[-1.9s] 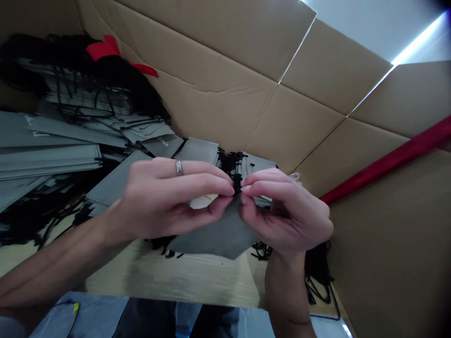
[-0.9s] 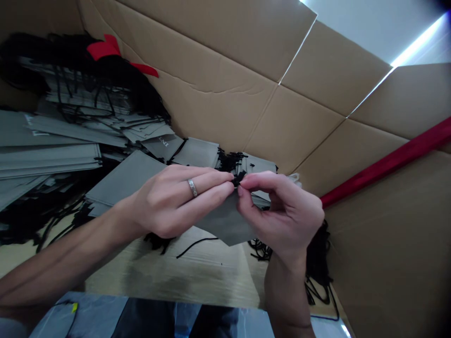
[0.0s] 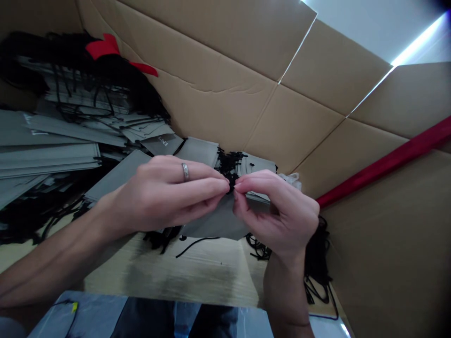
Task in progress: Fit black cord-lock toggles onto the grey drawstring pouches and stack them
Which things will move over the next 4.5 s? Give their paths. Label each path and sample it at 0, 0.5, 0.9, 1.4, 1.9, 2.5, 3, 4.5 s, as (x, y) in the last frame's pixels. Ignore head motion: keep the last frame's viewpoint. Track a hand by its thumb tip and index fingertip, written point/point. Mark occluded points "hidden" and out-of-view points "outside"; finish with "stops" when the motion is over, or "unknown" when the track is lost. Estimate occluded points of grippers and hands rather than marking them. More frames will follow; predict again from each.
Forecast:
grey INTEX drawstring pouch with black cord: (217, 220) (222, 227) (212, 252) (223, 218) (211, 235) (219, 212) (221, 216) (211, 227)
left hand: (221, 193)/(227, 197) (223, 192)/(224, 194) (222, 192)/(224, 198) (225, 193)/(225, 193) (224, 192)/(226, 190) (227, 186)/(229, 183) (218, 199)/(231, 198) (228, 193)/(232, 205)
right hand: (240, 187)/(233, 196) (240, 191)/(236, 199) (240, 195)/(240, 201) (242, 190)/(238, 196) (239, 190)/(237, 195) (242, 181)/(238, 188) (243, 184)/(241, 188) (240, 203)/(243, 198)

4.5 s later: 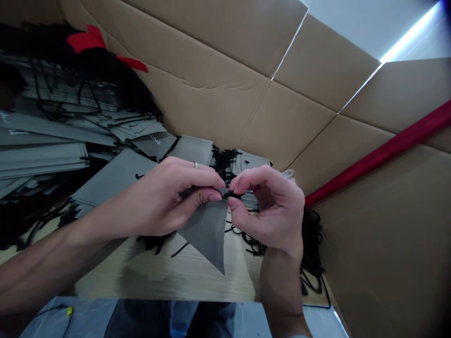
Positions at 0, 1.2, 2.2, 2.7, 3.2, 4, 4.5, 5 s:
grey INTEX drawstring pouch with black cord: (203, 225) (203, 238) (202, 230) (202, 236) (199, 239) (201, 238) (193, 267) (202, 233)
left hand: (220, 190)/(224, 203) (226, 192)/(225, 202) (220, 190)/(225, 201) (221, 196)/(225, 208) (221, 199)/(226, 212) (222, 194)/(225, 210) (229, 214)/(224, 230) (220, 194)/(223, 206)
right hand: (232, 201)/(234, 196) (238, 207)/(238, 191) (246, 195)/(244, 198) (233, 205)/(235, 205) (240, 212)/(242, 189) (245, 194)/(238, 189) (233, 218)/(238, 212) (244, 206)/(237, 177)

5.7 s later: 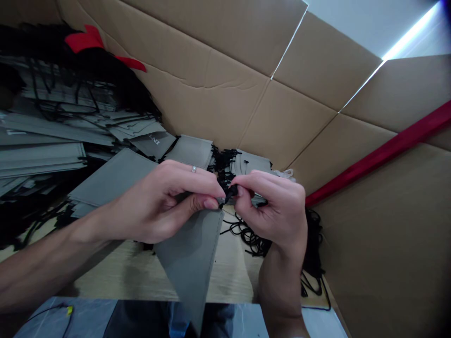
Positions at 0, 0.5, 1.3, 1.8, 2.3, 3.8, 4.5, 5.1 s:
grey INTEX drawstring pouch with black cord: (188, 255) (194, 249) (179, 273) (187, 238) (188, 260) (196, 218) (213, 217) (216, 245)
left hand: (216, 199)/(218, 216) (220, 200)/(217, 214) (216, 213)/(212, 228) (212, 191)/(209, 209) (214, 203)/(215, 221) unknown
right hand: (242, 184)/(229, 193) (228, 217)/(231, 193) (228, 213)/(231, 201) (241, 188)/(229, 192) (243, 186)/(229, 193) (221, 190)/(218, 192) (221, 195)/(242, 184) (225, 185)/(232, 187)

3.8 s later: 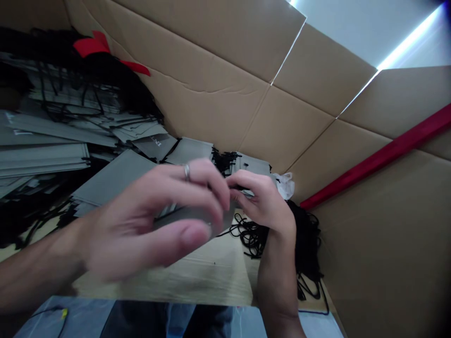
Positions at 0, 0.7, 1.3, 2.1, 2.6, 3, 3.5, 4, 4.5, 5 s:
grey INTEX drawstring pouch with black cord: (197, 219) (214, 218) (217, 244) (209, 237) (208, 224) (200, 239) (201, 245) (199, 251) (203, 232) (209, 226)
right hand: (222, 192)/(219, 194) (222, 196)/(243, 186) (226, 187)/(233, 189) (232, 185)/(226, 189) (230, 190)/(226, 189) (223, 202)/(221, 203) (222, 205)/(219, 206) (216, 196)/(220, 191) (222, 187)/(222, 186) (225, 187)/(221, 187)

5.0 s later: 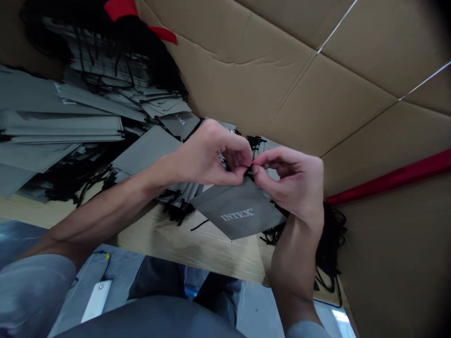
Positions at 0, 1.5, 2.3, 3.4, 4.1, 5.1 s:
grey INTEX drawstring pouch with black cord: (236, 207) (250, 191) (228, 216) (229, 215) (216, 248) (232, 188)
left hand: (243, 170)/(246, 174) (255, 169)/(259, 172) (252, 177)/(246, 193) (252, 186)/(241, 199) (247, 205)/(235, 227) (255, 142)/(239, 144)
right hand: (254, 169)/(252, 168) (270, 169)/(264, 171) (257, 188)/(263, 182) (260, 194)/(266, 182) (271, 210)/(273, 206) (249, 175)/(245, 194)

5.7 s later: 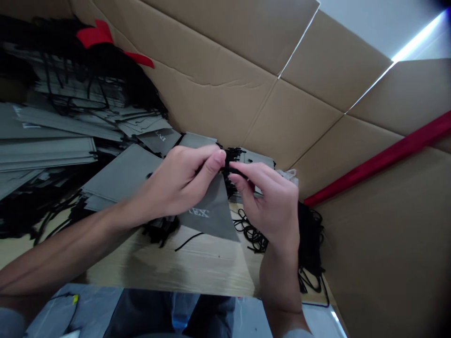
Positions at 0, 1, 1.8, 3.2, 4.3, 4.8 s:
grey INTEX drawstring pouch with black cord: (204, 207) (200, 234) (209, 243) (202, 164) (180, 145) (180, 145)
left hand: (225, 158)/(214, 178) (227, 188)/(209, 205) (227, 207)/(205, 224) (206, 152)/(203, 158) unknown
right hand: (231, 177)/(223, 173) (230, 193)/(226, 186) (229, 212)/(230, 207) (202, 175)/(211, 160) (197, 176)/(204, 169) (195, 167)/(199, 160)

